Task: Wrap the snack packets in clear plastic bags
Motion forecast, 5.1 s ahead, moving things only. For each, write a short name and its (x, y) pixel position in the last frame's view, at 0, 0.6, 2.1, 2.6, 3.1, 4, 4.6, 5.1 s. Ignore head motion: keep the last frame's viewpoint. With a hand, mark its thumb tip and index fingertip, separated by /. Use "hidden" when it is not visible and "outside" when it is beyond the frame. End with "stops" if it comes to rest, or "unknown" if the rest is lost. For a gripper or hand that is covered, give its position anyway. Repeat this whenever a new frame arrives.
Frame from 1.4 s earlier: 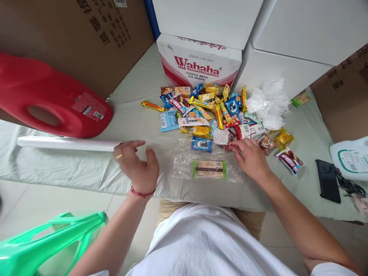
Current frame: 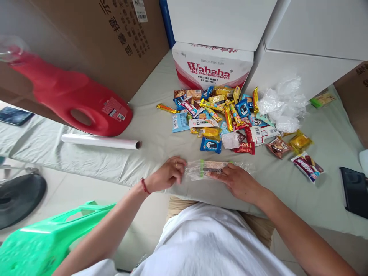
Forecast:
green-edged cracker packet: (212, 169) (215, 169) (253, 151) (326, 112) (327, 110) (328, 107) stops
clear plastic wrap sheet: (213, 169) (218, 169) (253, 151) (326, 112) (327, 110) (328, 107) stops
clear plastic bag: hidden hidden hidden hidden hidden (267, 106) (274, 101) (230, 142)
left hand: (183, 175)/(181, 185) (201, 167)/(198, 171) (208, 176)/(213, 166) unknown
right hand: (226, 180)/(209, 174) (221, 189)/(210, 178) (267, 157)/(264, 147) (325, 113)/(320, 122) (291, 105)/(289, 102) (271, 110)/(268, 108) (274, 104)/(274, 111) (234, 147)/(236, 148)

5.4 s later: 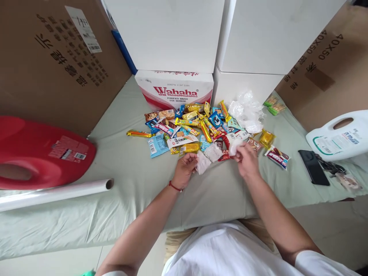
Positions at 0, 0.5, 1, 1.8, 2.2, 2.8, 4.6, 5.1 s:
clear plastic bag: (202, 163) (206, 160) (209, 159) (216, 180) (210, 169) (210, 152) (213, 164) (214, 165)
small folded plastic bag: (213, 153) (214, 151) (220, 140) (230, 124) stops
crumpled clear plastic bag: (237, 142) (229, 123) (229, 123) (239, 105) hidden hidden (265, 117) (266, 113)
left hand: (201, 159)/(198, 159) (200, 157)/(198, 159) (194, 155)/(198, 151) (210, 174)/(211, 166) (203, 162)/(204, 161) (213, 169)/(209, 166) (209, 168)/(206, 174) (209, 169)/(207, 177)
right hand: (238, 145)/(240, 147) (208, 161)/(208, 156) (222, 161)/(224, 159) (239, 109)/(241, 108) (215, 159)/(214, 159) (210, 164)/(209, 162) (264, 127)/(266, 122) (262, 119)/(270, 114)

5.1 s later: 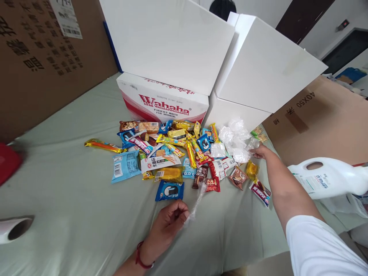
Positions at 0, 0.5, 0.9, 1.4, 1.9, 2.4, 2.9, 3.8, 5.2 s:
clear plastic bag: (196, 203) (194, 202) (187, 198) (195, 203) (186, 227) (191, 209) (192, 219) (203, 212) (186, 212)
crumpled clear plastic bag: (252, 143) (240, 142) (228, 141) (230, 145) (230, 145) hidden hidden hidden hidden
left hand: (189, 212)/(185, 219) (187, 210)/(184, 216) (177, 204)/(175, 203) (189, 226)/(192, 231) (185, 215)/(184, 215) (182, 212)/(179, 212) (175, 203)/(173, 204) (185, 207)/(181, 209) (133, 208)/(145, 203)

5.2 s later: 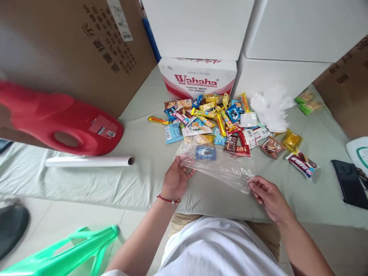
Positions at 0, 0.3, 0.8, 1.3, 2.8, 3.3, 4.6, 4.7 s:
clear plastic bag: (217, 165) (218, 170) (215, 175) (211, 174) (201, 183) (195, 179) (206, 179) (207, 179)
left hand: (180, 157)/(187, 155) (183, 160)/(189, 158) (187, 173)/(187, 169) (185, 188)/(185, 193) (192, 169)/(187, 168) (182, 160)/(183, 162) (185, 160)/(188, 163) (184, 160)/(187, 163)
right hand: (249, 183)/(248, 186) (259, 183)/(262, 191) (216, 153)/(214, 154) (203, 148)/(202, 150) (188, 162)/(188, 162) (191, 160)/(187, 160) (201, 152)/(199, 152) (205, 151)/(203, 152)

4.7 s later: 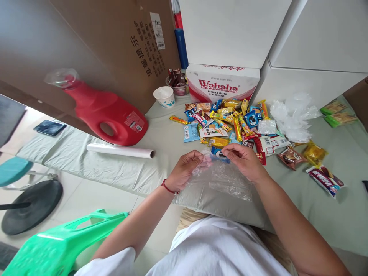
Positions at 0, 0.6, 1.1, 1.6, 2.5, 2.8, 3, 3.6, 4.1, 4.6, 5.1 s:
clear plastic bag: (223, 178) (223, 177) (217, 176) (208, 170) (209, 170) (209, 188) (213, 194) (219, 195) (230, 201) (232, 191) (234, 194)
left hand: (205, 157)/(205, 160) (202, 158)/(202, 160) (205, 152)/(204, 154) (199, 151)/(196, 155) (182, 157)/(179, 160) (179, 177)/(175, 181) (181, 181)/(178, 185) (221, 195)/(212, 179) (228, 181)/(224, 176) (213, 171)/(207, 173) (203, 165)/(201, 169)
right hand: (223, 152)/(220, 152) (215, 157)/(215, 158) (213, 160)/(212, 162) (219, 164)/(213, 164) (233, 192)/(223, 192) (247, 208)/(241, 206) (235, 192)/(233, 181) (215, 177)/(215, 181) (225, 173)/(230, 177) (245, 176)/(245, 177) (264, 182)/(266, 197)

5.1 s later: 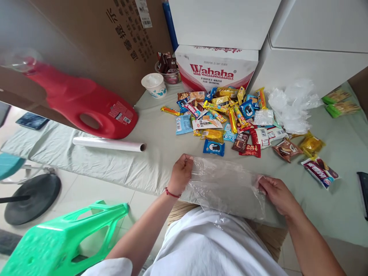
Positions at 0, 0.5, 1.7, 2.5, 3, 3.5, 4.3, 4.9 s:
clear plastic bag: (225, 188) (239, 189) (230, 214) (238, 200) (196, 233) (155, 263) (227, 186) (237, 177)
left hand: (195, 158)/(193, 162) (213, 157)/(210, 158) (181, 217)/(183, 209) (179, 171)/(181, 179) (156, 201)/(157, 211) unknown
right hand: (257, 176)/(259, 190) (285, 172)/(284, 168) (277, 203)/(275, 207) (316, 233)/(310, 235) (262, 222)/(260, 231) (193, 226)/(201, 228) (268, 179)/(266, 176) (228, 209)/(221, 189)

